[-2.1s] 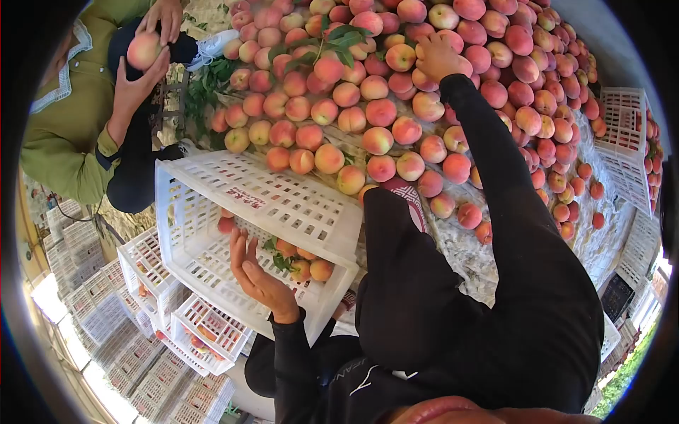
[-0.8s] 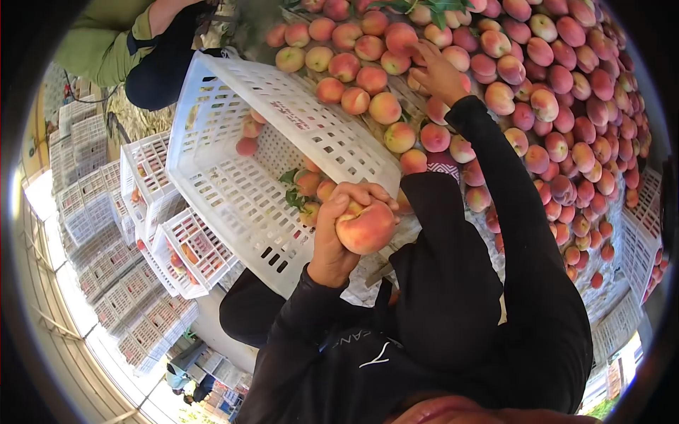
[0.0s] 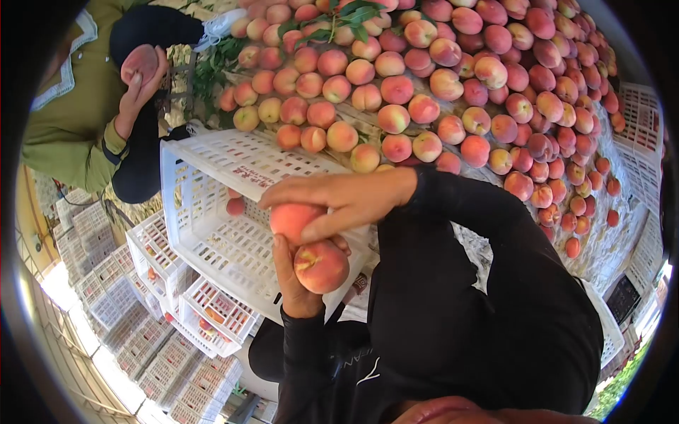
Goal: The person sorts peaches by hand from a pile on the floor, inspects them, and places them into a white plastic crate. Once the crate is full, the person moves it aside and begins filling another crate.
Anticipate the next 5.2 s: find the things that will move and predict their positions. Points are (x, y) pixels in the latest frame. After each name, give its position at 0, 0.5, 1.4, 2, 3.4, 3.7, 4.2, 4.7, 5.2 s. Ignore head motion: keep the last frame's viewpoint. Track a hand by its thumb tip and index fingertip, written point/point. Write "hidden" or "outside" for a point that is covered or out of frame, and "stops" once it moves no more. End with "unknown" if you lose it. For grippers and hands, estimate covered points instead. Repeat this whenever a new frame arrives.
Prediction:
red-yellow peach: (321, 266) (273, 241) hidden hidden hidden hidden hidden hidden hidden
pink-red peach: (297, 220) (248, 224) hidden hidden hidden hidden hidden hidden hidden
orange-pink peach: (423, 108) (429, 106) (405, 145) (389, 155) (266, 242) hidden hidden hidden hidden
dark pink peach: hidden hidden (481, 62) (414, 46) (232, 237) hidden hidden hidden hidden
large pink-yellow peach: (490, 72) (490, 72) (490, 72) (490, 72) (483, 69) (423, 67) (406, 67) stops
red peach: hidden hidden hidden hidden hidden hidden (470, 88) (402, 156) (319, 211)
pink and cream peach: (519, 107) (519, 107) (519, 107) (519, 107) (519, 107) (519, 107) (519, 107) (519, 107) (492, 94)
left hand: (267, 240)/(314, 210) (250, 222)/(252, 217) (342, 146)/(352, 131) (329, 145)/(360, 141) (218, 240)/(221, 232) (242, 215)/(222, 205) (377, 157)/(376, 135) (378, 139)/(399, 135) (278, 192)/(317, 167)
right hand: (305, 230)/(271, 200) (419, 127)/(419, 103) (391, 124)/(381, 99) (421, 36)/(399, 36) (477, 78)/(486, 55) (448, 82)/(456, 65) (463, 100)/(478, 80) (473, 110)/(479, 88) (486, 100)/(485, 86)

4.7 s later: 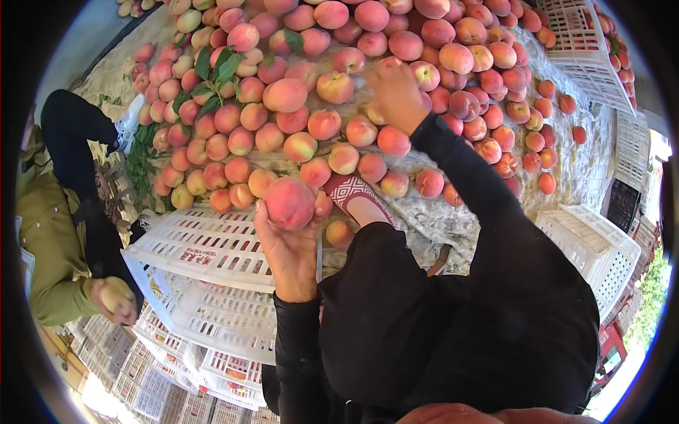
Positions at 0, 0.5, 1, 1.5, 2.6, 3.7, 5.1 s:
red peach: (290, 202) (237, 283) hidden hidden hidden hidden hidden
pink and cream peach: (424, 75) (385, 76) (348, 157) (267, 266) (261, 341) hidden hidden
red-orange peach: (412, 105) (412, 105) (412, 105) (403, 105) (246, 304) hidden hidden
orange-yellow peach: hidden (356, 132) (356, 132) (356, 132) hidden (350, 137) (269, 262)
pink-orange peach: (371, 167) (371, 167) (371, 167) (371, 167) hidden hidden (290, 169)
left hand: (256, 202)/(283, 181) (200, 280)/(220, 247) (208, 322)/(200, 296) (232, 262)/(250, 238) (235, 324)/(248, 292) (266, 274)/(261, 264) (232, 233)/(259, 199)
right hand: (368, 104)/(367, 79) (383, 85)/(376, 72) (361, 130)/(335, 139) (397, 110)/(398, 85) (252, 321)/(219, 306) (351, 173)/(340, 150) (302, 161)/(287, 140)

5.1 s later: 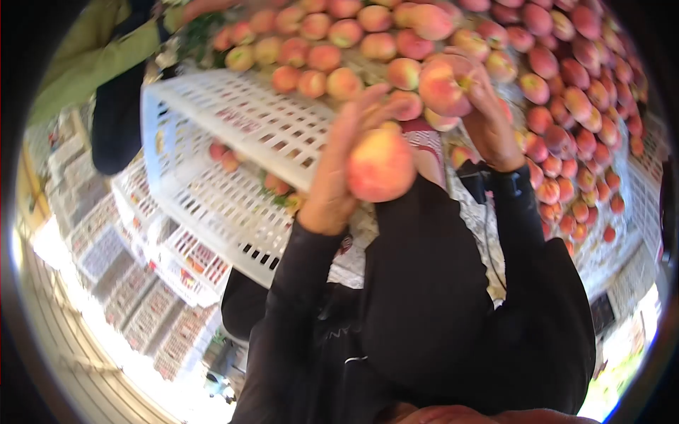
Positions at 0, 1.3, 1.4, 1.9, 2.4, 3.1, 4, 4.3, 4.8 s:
red-yellow peach: (536, 88) (536, 88) (535, 88) (510, 97) (367, 139) (362, 202) hidden hidden hidden
pale orange peach: (577, 104) (577, 104) (577, 104) (577, 104) (576, 101) (335, 131) hidden hidden hidden
large pink peach: hidden hidden hidden hidden hidden hidden (542, 79) (400, 235) (287, 340)
left hand: (346, 105)/(388, 90) (226, 156)/(213, 142) (230, 155)/(211, 135) (378, 108)/(386, 84) (344, 104)/(374, 97) (300, 156)/(365, 122) (238, 307)/(237, 286) (249, 337)/(246, 320) (283, 362)/(262, 340)
right hand: (467, 87)/(447, 58) (511, 114)/(525, 97) (528, 99)/(544, 85) (515, 102)/(518, 88) (568, 101)/(584, 88) (474, 102)/(468, 63) (543, 86)/(548, 69) (522, 299)/(357, 210) (279, 335)/(280, 319)

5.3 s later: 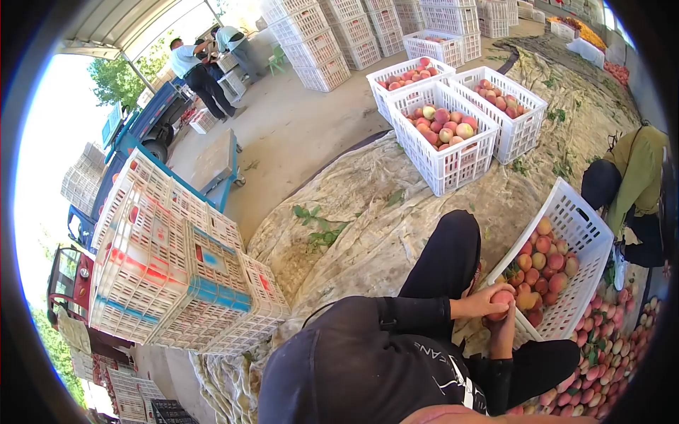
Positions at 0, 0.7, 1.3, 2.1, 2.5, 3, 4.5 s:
large pink peach: (500, 303) (493, 305) (504, 290) stops
left hand: (506, 306)/(514, 292) (502, 290)/(508, 288) (500, 275)/(512, 271) (501, 280)/(503, 270) (500, 283)/(504, 271) (500, 282)/(502, 276) (495, 290)/(503, 274)
right hand: (515, 302)/(501, 297) (506, 300)/(503, 291) (519, 296)/(510, 284) (503, 296)/(512, 285) stops

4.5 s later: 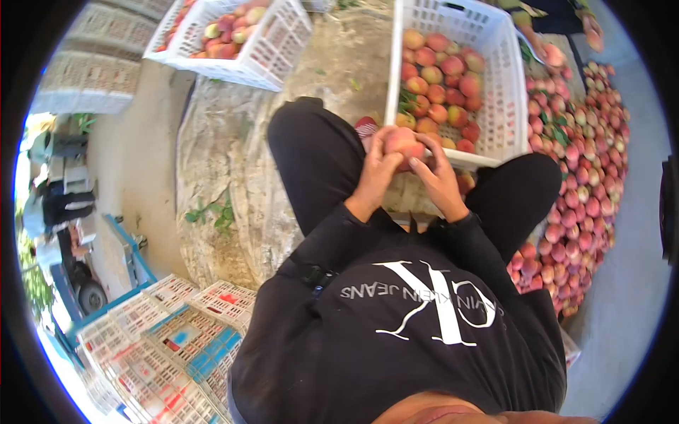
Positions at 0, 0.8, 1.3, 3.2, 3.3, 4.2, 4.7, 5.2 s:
large pink peach: (403, 147) (443, 130) hidden hidden hidden hidden hidden hidden
orange peach: hidden hidden hidden hidden hidden (429, 146) (429, 146) (415, 130)
left hand: (398, 155)/(395, 129) (412, 156)/(413, 144) (419, 170)/(423, 175) (343, 3)/(366, 4) (343, 3)/(366, 4) (430, 41)/(428, 37) (427, 38)/(424, 35) (426, 37)/(422, 35)
right hand: (411, 161)/(416, 138) (458, 132)/(449, 124) (469, 140)/(462, 124) (585, 68)/(579, 57) (585, 68)/(579, 57) (451, 129)/(452, 125) (446, 131)/(447, 121) (426, 129)/(426, 133)

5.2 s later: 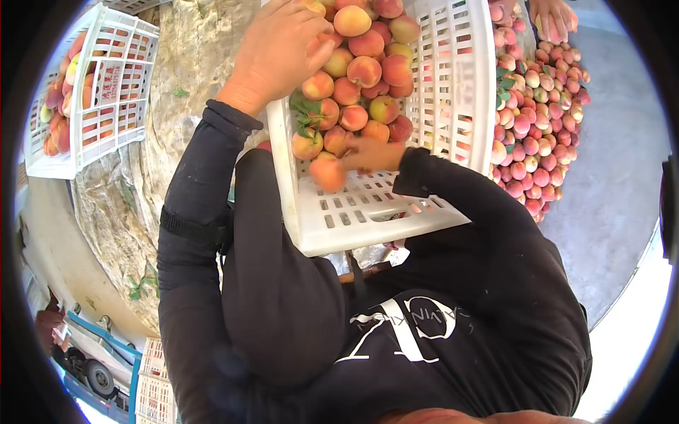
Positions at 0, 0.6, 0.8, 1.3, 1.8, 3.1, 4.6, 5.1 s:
orange peach: (327, 173) (312, 163) stops
dark red peach: (366, 43) (366, 43) (366, 43) (366, 43) (366, 43) (367, 68) hidden hidden
left hand: (333, 41)/(324, 37) (331, 37)/(326, 28) (329, 35)/(325, 25) (338, 39)/(335, 27) (328, 36)/(327, 24) (328, 37)/(332, 23) stops
right hand: (343, 167)/(342, 162) (376, 120)/(392, 117) (378, 125)/(395, 130) (376, 111)/(389, 97) (357, 76)/(377, 52) (373, 68)/(378, 65) (351, 46)/(347, 35) (347, 19)/(354, 8)

